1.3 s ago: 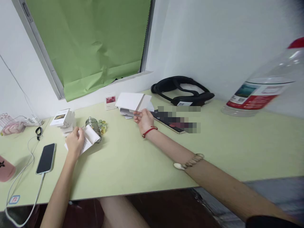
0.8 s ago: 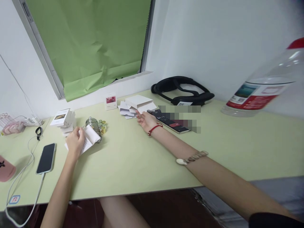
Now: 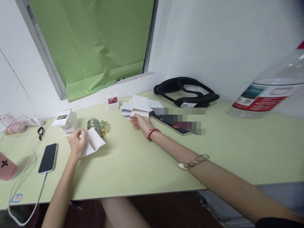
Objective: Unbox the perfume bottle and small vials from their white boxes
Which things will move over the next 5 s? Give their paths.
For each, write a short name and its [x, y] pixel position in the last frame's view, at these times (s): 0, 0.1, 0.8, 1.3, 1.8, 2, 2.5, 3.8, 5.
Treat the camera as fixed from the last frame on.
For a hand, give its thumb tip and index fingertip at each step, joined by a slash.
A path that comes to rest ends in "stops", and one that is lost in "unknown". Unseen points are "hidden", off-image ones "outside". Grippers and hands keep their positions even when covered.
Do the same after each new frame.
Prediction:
white folded cardboard insert: [140, 105] [141, 106] [145, 108] [150, 104] [150, 104] [150, 103] [154, 105] stops
open white perfume box: [93, 141] [93, 142] [80, 134] [81, 134] [81, 135] [81, 135] [81, 134] [56, 114] [58, 120]
left hand: [83, 130]/[83, 138] [81, 129]/[83, 137] [72, 125]/[72, 130] [69, 124]/[73, 129] [69, 125]/[73, 129] [69, 125]/[74, 129] [81, 128]/[72, 125] [48, 118]/[50, 114] [49, 129]/[48, 121]
right hand: [134, 115]/[130, 119] [134, 116]/[129, 119] [133, 116]/[129, 118] [141, 114]/[142, 110] [139, 116]/[138, 110] [142, 115]/[138, 109] [143, 113]/[144, 113] [116, 133]/[117, 137] [121, 135]/[121, 138]

